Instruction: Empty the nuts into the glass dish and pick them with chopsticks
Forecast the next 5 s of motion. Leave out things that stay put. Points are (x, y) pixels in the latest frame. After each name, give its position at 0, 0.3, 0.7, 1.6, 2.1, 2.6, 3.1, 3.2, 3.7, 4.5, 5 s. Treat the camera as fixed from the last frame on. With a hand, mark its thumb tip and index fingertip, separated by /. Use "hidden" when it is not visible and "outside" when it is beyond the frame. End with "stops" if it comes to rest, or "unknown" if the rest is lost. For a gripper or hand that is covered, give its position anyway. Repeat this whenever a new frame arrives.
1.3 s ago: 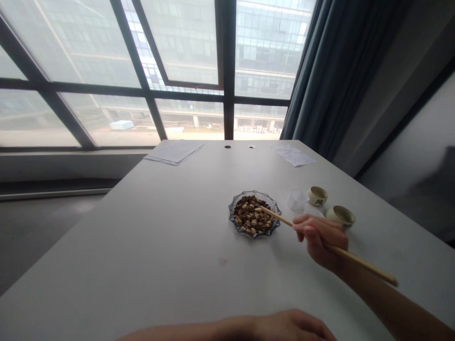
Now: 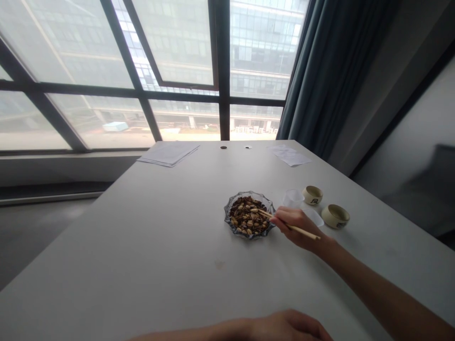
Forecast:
pair of wooden chopsticks: (290, 225) (286, 218) (284, 210) (289, 214) (282, 211) (294, 216) (297, 214) (294, 214) (284, 214) stops
right hand: (272, 219)/(282, 230) (270, 215)/(281, 226) (271, 202)/(279, 218) (272, 209)/(284, 223) (268, 207)/(281, 217) (282, 206)/(286, 221) (284, 206)/(291, 224) (279, 207)/(286, 224) (270, 207)/(276, 221) (274, 205)/(278, 222) (274, 203)/(274, 219)

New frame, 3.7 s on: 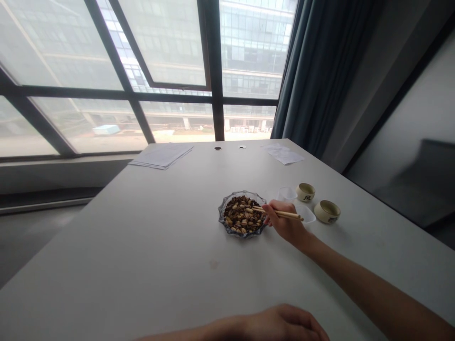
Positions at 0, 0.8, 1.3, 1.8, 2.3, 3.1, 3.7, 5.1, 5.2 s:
pair of wooden chopsticks: (277, 212) (276, 213) (276, 211) (284, 211) (391, 227) (396, 217) (360, 208) (268, 221) (273, 220)
small pale nut: hidden hidden hidden (249, 201) (313, 193) (332, 208) hidden hidden hidden
right hand: (263, 206)/(269, 220) (267, 204)/(271, 220) (266, 202)/(267, 217) (275, 200)/(272, 214) (375, 207)/(357, 214) (376, 200)/(368, 211) (345, 193)/(331, 204) (257, 209)/(253, 221) (260, 207)/(256, 220)

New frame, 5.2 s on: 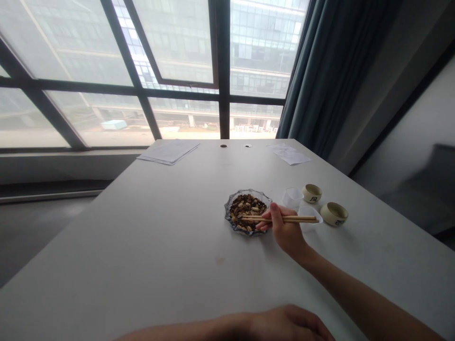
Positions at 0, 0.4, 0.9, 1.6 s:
pair of wooden chopsticks: (280, 219) (303, 217) (306, 221) (346, 209)
small dark nut: hidden hidden (260, 217) (287, 196)
right hand: (268, 206)/(263, 219) (292, 204)/(285, 216) (294, 206)/(288, 218) (343, 190)/(324, 203)

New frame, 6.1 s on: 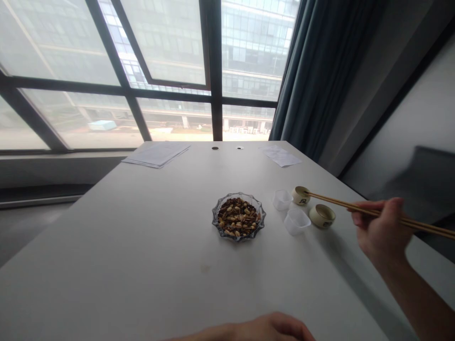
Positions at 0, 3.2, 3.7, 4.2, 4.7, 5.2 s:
pair of wooden chopsticks: (377, 214) (272, 210) (274, 214) (283, 221) (302, 266) (302, 273)
right hand: (397, 196)/(363, 209) (269, 194)/(266, 213) (275, 196)/(267, 215) (285, 205)/(275, 221) (312, 245)/(299, 265) (306, 258)/(296, 272)

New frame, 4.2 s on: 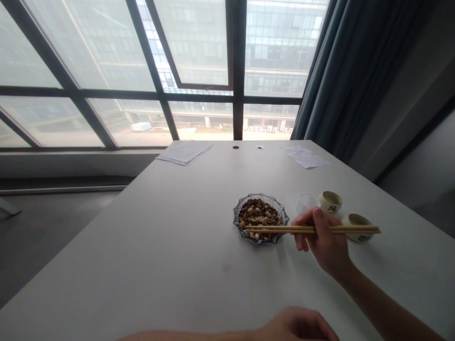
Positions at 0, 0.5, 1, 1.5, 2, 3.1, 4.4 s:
pair of wooden chopsticks: (311, 229) (335, 283) (334, 291) (328, 284) (330, 289) (336, 301) (309, 238)
right hand: (315, 211)/(302, 227) (348, 261)/(330, 281) (339, 274)/(326, 287) (324, 277)/(321, 283) (327, 281)/(326, 292) (324, 278)/(310, 289) (294, 226)/(285, 233)

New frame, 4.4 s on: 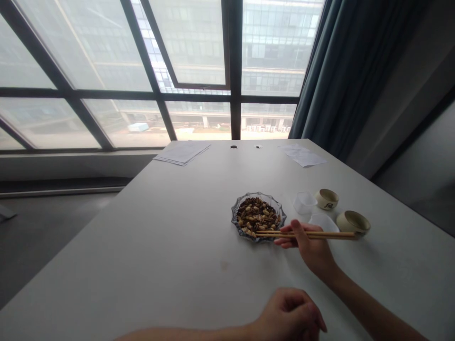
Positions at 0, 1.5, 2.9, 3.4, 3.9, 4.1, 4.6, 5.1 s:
pair of wooden chopsticks: (306, 235) (449, 242) (291, 230) (294, 232) (301, 232) (319, 227) (454, 245) outside
small pale nut: hidden hidden hidden hidden (254, 227) (259, 216) (359, 212) (360, 224)
left hand: (318, 303)/(320, 331) (320, 306)/(318, 327) (325, 314)/(321, 336) (323, 313)/(319, 336) (323, 312)/(320, 336) (323, 312)/(320, 335) (322, 310)/(318, 332) (321, 307)/(317, 329)
right hand: (291, 223)/(282, 231) (454, 218)/(420, 229) (275, 217)/(270, 227) (278, 220)/(274, 228) (285, 217)/(279, 227) (301, 208)/(292, 219) (432, 217)/(412, 225) (429, 231)/(416, 238)

